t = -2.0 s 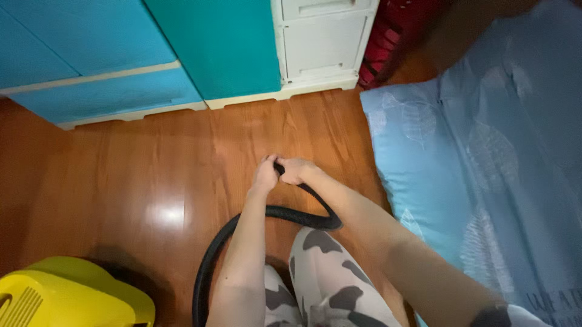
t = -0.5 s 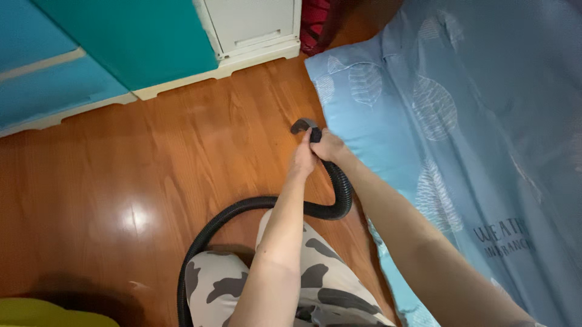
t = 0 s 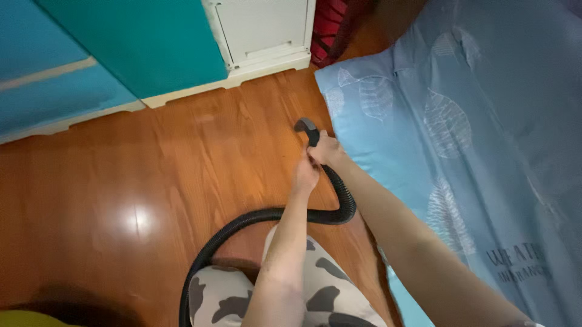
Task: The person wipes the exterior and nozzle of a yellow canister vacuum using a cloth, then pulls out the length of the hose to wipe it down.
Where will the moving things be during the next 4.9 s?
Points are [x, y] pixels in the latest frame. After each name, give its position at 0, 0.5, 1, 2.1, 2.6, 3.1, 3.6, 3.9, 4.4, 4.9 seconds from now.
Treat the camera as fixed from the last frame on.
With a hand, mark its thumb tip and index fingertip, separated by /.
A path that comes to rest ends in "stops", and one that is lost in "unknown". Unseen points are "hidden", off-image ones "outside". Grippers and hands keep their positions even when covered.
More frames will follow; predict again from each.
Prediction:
black vacuum hose with nozzle: [262, 215] [254, 217] [282, 221] [265, 224] [255, 218] [200, 244] [185, 275] [169, 292] [138, 326] outside
left hand: [315, 164]/[307, 142] [293, 172]/[289, 153] [282, 171]/[279, 156] [263, 184]/[261, 168] [252, 178]/[251, 170] [230, 192]/[223, 169] [223, 225]/[198, 205] [209, 232]/[181, 216] [178, 258]/[149, 253] [153, 299]/[123, 296]
right hand: [309, 149]/[323, 139] [309, 126]/[322, 114] [302, 156]/[312, 151] [275, 156]/[282, 147] [270, 161]/[280, 159] [244, 189]/[245, 177] [217, 231]/[224, 213] [204, 236]/[207, 219] [175, 269]/[175, 248] [155, 306]/[153, 279]

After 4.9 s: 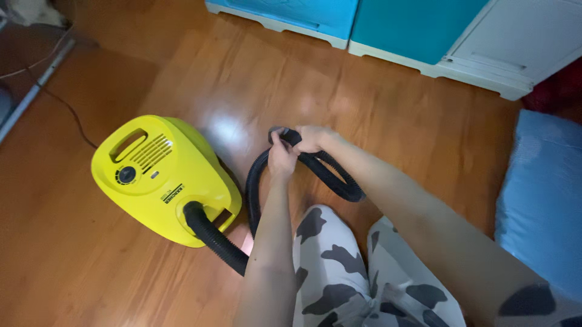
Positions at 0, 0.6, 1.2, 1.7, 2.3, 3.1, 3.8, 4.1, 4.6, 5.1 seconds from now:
black vacuum hose with nozzle: [257, 167] [242, 178] [263, 235] [243, 181] [237, 195] [238, 184] [213, 202] [223, 203] [244, 213] [236, 193]
yellow canister vacuum: [164, 181] [164, 181] [164, 181] [163, 191] [164, 197] [153, 203] stops
left hand: [297, 148]/[282, 132] [263, 153]/[251, 140] [242, 160]/[228, 143] [218, 185]/[206, 166] [212, 198]/[198, 180] [225, 192]/[204, 179] [242, 184]/[222, 170] [259, 178]/[244, 172] [276, 173]/[258, 162] [263, 159]/[248, 150]
right hand: [297, 154]/[299, 136] [268, 160]/[271, 145] [262, 157]/[260, 136] [250, 157]/[240, 137] [242, 174]/[227, 153] [213, 167]/[196, 149] [240, 171]/[222, 152] [265, 177]/[247, 156] [284, 174]/[268, 162] [265, 160]/[265, 145]

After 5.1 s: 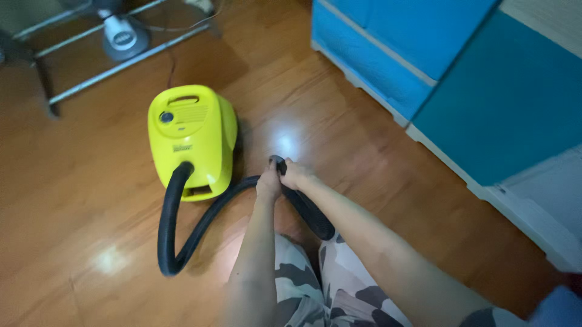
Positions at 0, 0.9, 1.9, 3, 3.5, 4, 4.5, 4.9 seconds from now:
black vacuum hose with nozzle: [242, 184] [293, 167] [338, 182] [286, 165] [256, 166] [236, 173] [254, 162] [273, 171]
left hand: [279, 172]/[272, 158] [341, 159]/[344, 136] [406, 165]/[420, 140] [336, 139]/[338, 119] [301, 159]/[301, 139] [273, 166]/[270, 146] [291, 163]/[290, 142] [318, 161]/[323, 137]
right hand: [278, 172]/[288, 162] [350, 145]/[359, 138] [420, 152]/[431, 142] [330, 139]/[335, 127] [300, 157]/[302, 142] [270, 165]/[274, 149] [291, 163]/[296, 147] [322, 155]/[330, 139]

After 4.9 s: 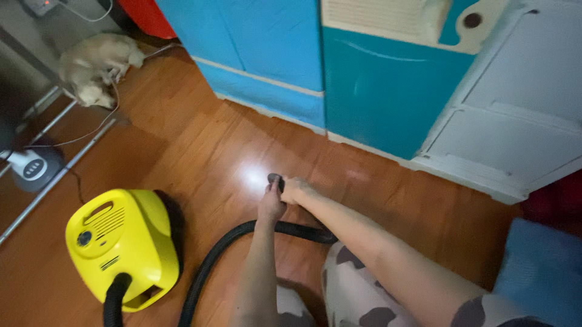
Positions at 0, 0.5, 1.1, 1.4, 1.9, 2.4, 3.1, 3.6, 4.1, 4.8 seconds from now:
black vacuum hose with nozzle: [240, 231] [265, 231] [273, 225] [270, 227] [308, 214] [272, 230] [291, 213] [298, 211] [304, 210] [288, 219]
left hand: [281, 201]/[276, 176] [319, 192]/[316, 164] [330, 174]/[320, 151] [323, 164]/[315, 150] [314, 156]/[292, 136] [324, 170]/[321, 145] [346, 177]/[337, 152] [352, 174]/[351, 151] [365, 169]/[364, 142] [346, 175]/[337, 154]
right hand: [279, 196]/[282, 176] [320, 170]/[326, 159] [317, 154]/[329, 137] [314, 155]/[318, 133] [302, 149]/[305, 128] [317, 150]/[327, 139] [342, 167]/[344, 149] [354, 150]/[356, 137] [361, 165]/[365, 161] [340, 167]/[343, 165]

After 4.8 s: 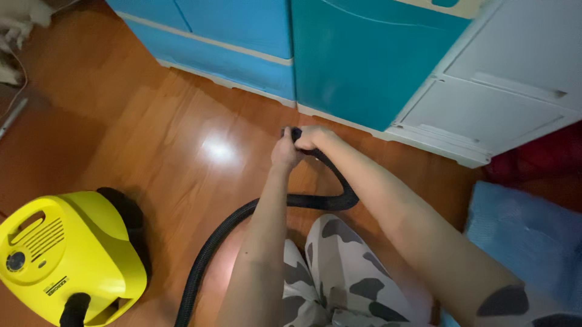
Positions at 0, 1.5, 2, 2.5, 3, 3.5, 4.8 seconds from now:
black vacuum hose with nozzle: [246, 210] [269, 206] [266, 192] [266, 208] [263, 232] [253, 243] [249, 247]
left hand: [304, 153]/[293, 131] [330, 145]/[328, 119] [275, 153]/[267, 134] [266, 145]/[256, 131] [262, 157]/[248, 132] [245, 154]/[231, 128] [236, 183]/[216, 163]
right hand: [297, 147]/[300, 143] [334, 140]/[335, 137] [274, 151]/[273, 142] [259, 147]/[264, 133] [251, 147]/[258, 132] [228, 135]/[236, 122] [226, 168]/[230, 154]

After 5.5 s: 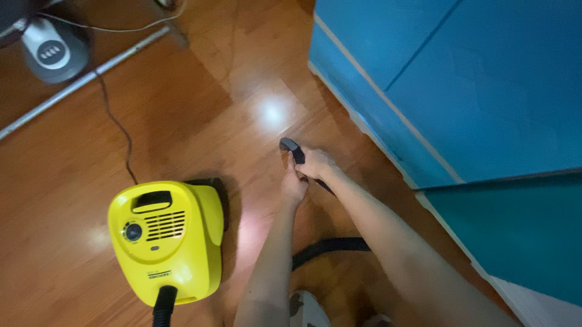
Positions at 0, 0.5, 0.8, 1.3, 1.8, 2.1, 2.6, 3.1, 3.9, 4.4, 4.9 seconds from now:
black vacuum hose with nozzle: [309, 253] [307, 272] [311, 284] [301, 310] [299, 315] [302, 316] [287, 326] outside outside [287, 301] [277, 296]
yellow canister vacuum: [164, 242] [164, 242] [164, 242] [177, 306] [176, 299] [172, 291] [152, 274] [153, 279] [165, 265] stops
left hand: [303, 177]/[287, 153] [298, 188]/[283, 164] [289, 199]/[269, 175] [251, 248]/[224, 228] [225, 255]/[206, 235] [225, 245]/[205, 225] [197, 237]/[176, 220] [208, 256]/[191, 224] [268, 260]/[245, 240] [324, 266]/[296, 253] [305, 250]/[287, 232]
right hand: [298, 169]/[301, 151] [289, 167]/[291, 153] [275, 181]/[274, 162] [261, 228]/[256, 209] [255, 225]/[250, 205] [249, 219]/[244, 199] [246, 220]/[237, 200] [246, 222]/[236, 206] [267, 248]/[257, 233] [322, 263]/[315, 249] [305, 255]/[295, 228]

